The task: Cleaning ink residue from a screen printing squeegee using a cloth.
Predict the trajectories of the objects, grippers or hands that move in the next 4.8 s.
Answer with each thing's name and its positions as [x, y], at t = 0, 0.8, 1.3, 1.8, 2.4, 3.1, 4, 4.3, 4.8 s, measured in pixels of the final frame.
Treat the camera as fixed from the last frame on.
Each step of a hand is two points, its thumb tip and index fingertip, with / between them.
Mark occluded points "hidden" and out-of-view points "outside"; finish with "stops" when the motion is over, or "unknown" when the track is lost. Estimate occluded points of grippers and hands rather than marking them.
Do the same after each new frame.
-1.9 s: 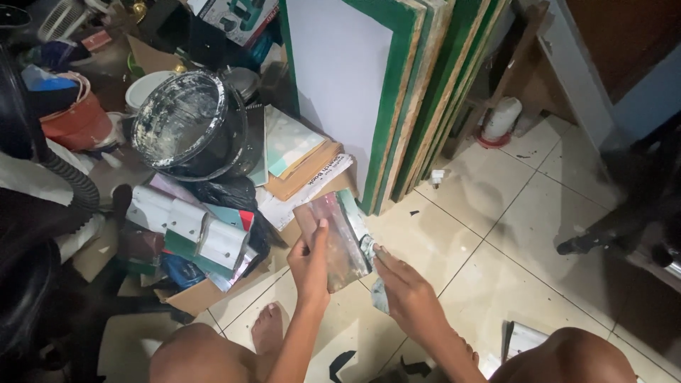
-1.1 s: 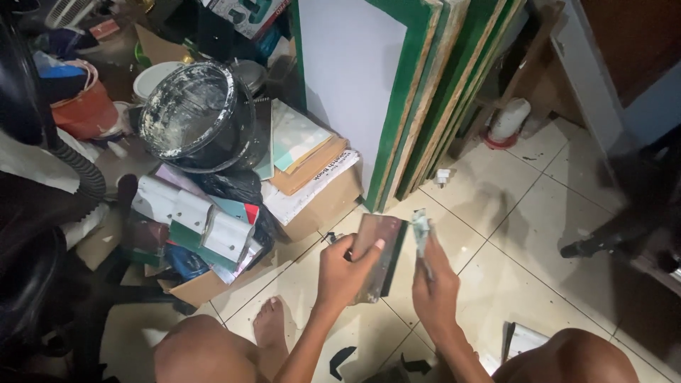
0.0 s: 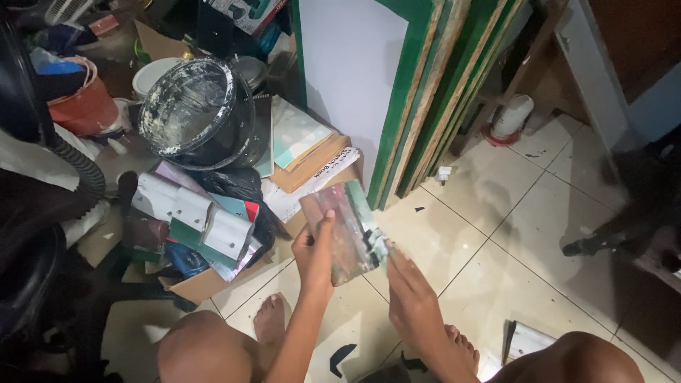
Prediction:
squeegee with brown handle and green blade: [343, 231] [351, 232] [386, 248] [357, 238] [349, 229] [372, 266] [382, 256] [378, 254] [373, 266]
ink-stained white cloth: [380, 245] [378, 248] [413, 250] [380, 245] [420, 251] [408, 235] [357, 278] [348, 278] [390, 252]
left hand: [329, 213]/[322, 243] [338, 220]/[345, 233] [382, 251]/[384, 239] [345, 227]/[348, 228] [319, 217]/[332, 219] [391, 255]/[404, 276] [388, 257]/[402, 280] [387, 252]/[402, 276] [388, 248]/[401, 274]
right hand: [394, 280]/[385, 260] [390, 280]/[377, 255] [410, 276]/[413, 244] [394, 279]/[381, 246] [429, 253]/[420, 246] [419, 266]/[411, 237] [380, 309]/[365, 290] [387, 315]/[354, 280] [394, 274]/[391, 237]

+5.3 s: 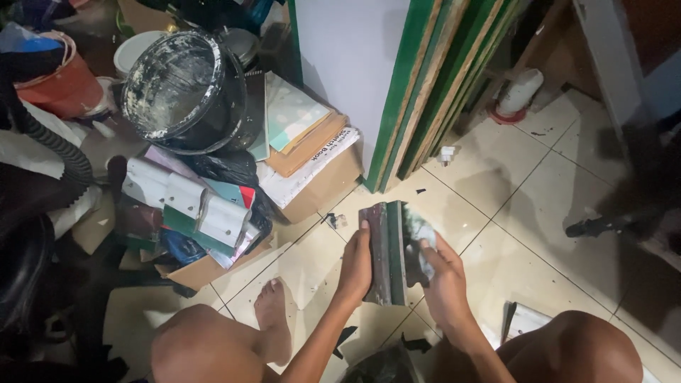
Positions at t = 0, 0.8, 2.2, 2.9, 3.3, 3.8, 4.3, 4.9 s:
squeegee with brown handle and green blade: [384, 253] [352, 225] [376, 241] [375, 230] [362, 223] [373, 231] [378, 234] [380, 234]
ink-stained white cloth: [420, 238] [413, 259] [418, 239] [412, 240] [403, 249] [416, 237] [416, 227] [418, 256]
left hand: [362, 222]/[383, 231] [328, 207]/[333, 211] [370, 200]/[389, 220] [345, 204]/[385, 207] [332, 203]/[373, 204] [348, 191]/[376, 219] [350, 193]/[367, 217] [359, 187]/[377, 214]
right hand: [422, 243]/[410, 222] [412, 252]/[400, 235] [404, 259]/[410, 212] [421, 246]/[416, 237] [403, 265]/[413, 249] [425, 242]/[420, 228] [424, 252]/[417, 212] [408, 264]/[400, 256]

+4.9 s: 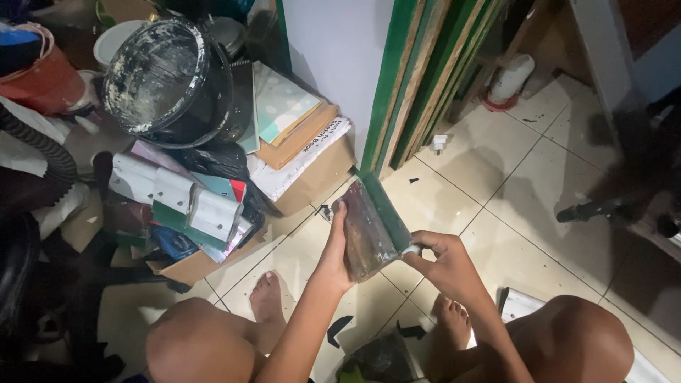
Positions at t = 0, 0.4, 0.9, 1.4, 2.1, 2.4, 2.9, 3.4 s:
squeegee with brown handle and green blade: [372, 228] [383, 241] [372, 229] [363, 226] [366, 218] [350, 212] [362, 214] [350, 230]
ink-stained white cloth: [412, 249] [417, 258] [432, 222] [403, 238] [396, 240] [386, 239] [393, 235] [411, 228]
left hand: [350, 181]/[370, 208] [391, 188]/[390, 215] [359, 190]/[366, 215] [371, 216]/[360, 227] [377, 210]/[362, 213] [357, 209]/[347, 208] [370, 216]/[358, 214] [333, 199]/[320, 201]
right hand: [402, 257]/[393, 249] [406, 267]/[397, 256] [428, 224]/[445, 199] [399, 240]/[402, 229] [397, 246]/[400, 231] [391, 248]/[395, 232] [398, 246]/[406, 232] [414, 232]/[420, 221]

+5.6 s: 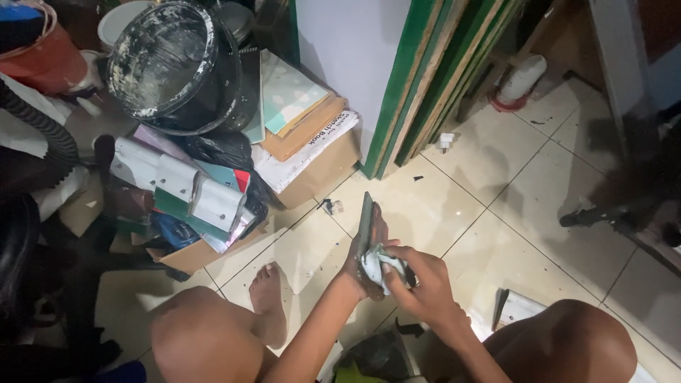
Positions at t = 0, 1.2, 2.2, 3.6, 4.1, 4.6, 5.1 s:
squeegee with brown handle and green blade: [369, 236] [378, 231] [382, 237] [376, 231] [367, 225] [361, 218] [348, 208]
ink-stained white cloth: [382, 267] [408, 241] [434, 228] [435, 226] [410, 228] [397, 241] [402, 251]
left hand: [376, 223]/[396, 236] [364, 195]/[363, 197] [389, 223]/[362, 233] [377, 211]/[357, 232] [354, 202]/[352, 220] [346, 198]/[349, 212] [322, 185]/[329, 194]
right hand: [388, 265]/[386, 252] [418, 241]/[416, 229] [448, 230]/[439, 211] [452, 229]/[449, 207] [414, 240]/[435, 205] [403, 254]/[402, 228] [404, 257]/[404, 240]

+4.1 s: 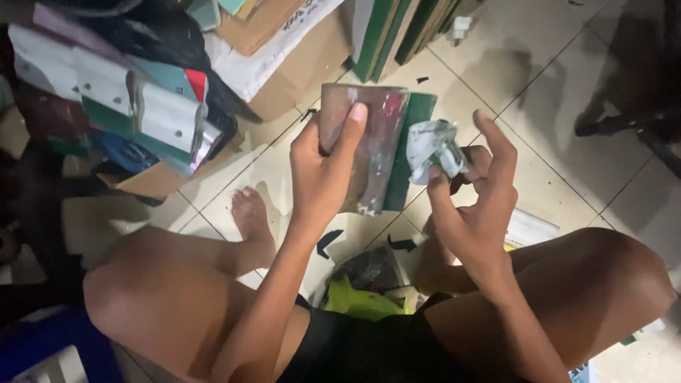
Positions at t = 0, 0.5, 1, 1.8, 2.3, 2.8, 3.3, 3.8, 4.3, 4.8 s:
squeegee with brown handle and green blade: [375, 147] [366, 137] [347, 122] [362, 141] [362, 137] [364, 136] [371, 138] [383, 141] stops
ink-stained white cloth: [435, 151] [414, 168] [420, 181] [487, 183] [448, 197] [419, 198] [424, 201] [430, 201] stops
left hand: [357, 113]/[353, 139] [345, 106]/[349, 127] [308, 85]/[320, 100] [348, 105]/[341, 96] [360, 110]/[352, 108] [370, 107]/[356, 105] [381, 114]/[359, 106] [394, 121]/[363, 112] [394, 122]/[369, 116] [394, 120]/[371, 113]
right hand: [438, 167]/[478, 117] [420, 185]/[422, 150] [421, 188]/[423, 166] [508, 163]/[479, 162] [441, 195]/[449, 178] [418, 190]/[416, 182] [415, 187]/[416, 181] [418, 184]/[425, 181] [418, 185]/[435, 182] [417, 182]/[436, 183]

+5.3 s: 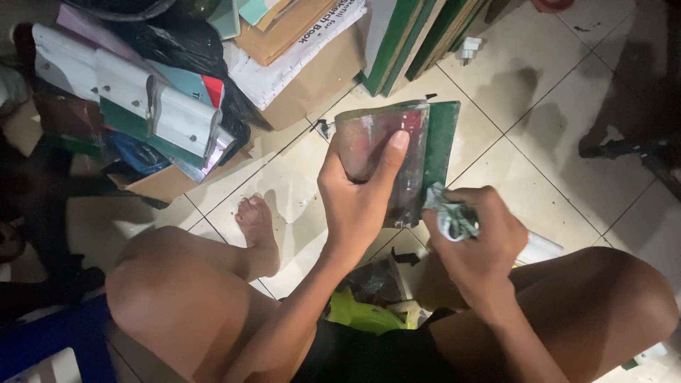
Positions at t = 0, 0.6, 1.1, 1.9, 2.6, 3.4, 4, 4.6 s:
squeegee with brown handle and green blade: [396, 160] [383, 154] [392, 156] [395, 158] [379, 152] [392, 188] [404, 192] [418, 179]
ink-stained white cloth: [450, 214] [448, 228] [447, 221] [460, 215] [450, 174] [417, 191] [442, 180] [393, 208]
left hand: [408, 138]/[385, 132] [371, 118]/[346, 167] [389, 131]/[385, 138] [393, 133]/[389, 129] [369, 119]/[373, 117] [398, 173]/[426, 191] [420, 192]/[439, 202] [422, 185]/[433, 206]
right hand: [432, 197]/[453, 199] [428, 219]/[448, 215] [432, 211]/[447, 208] [441, 207]/[460, 198] [436, 185]/[468, 159] [418, 196]/[418, 170] [454, 185]/[436, 191] [420, 215]/[394, 212]

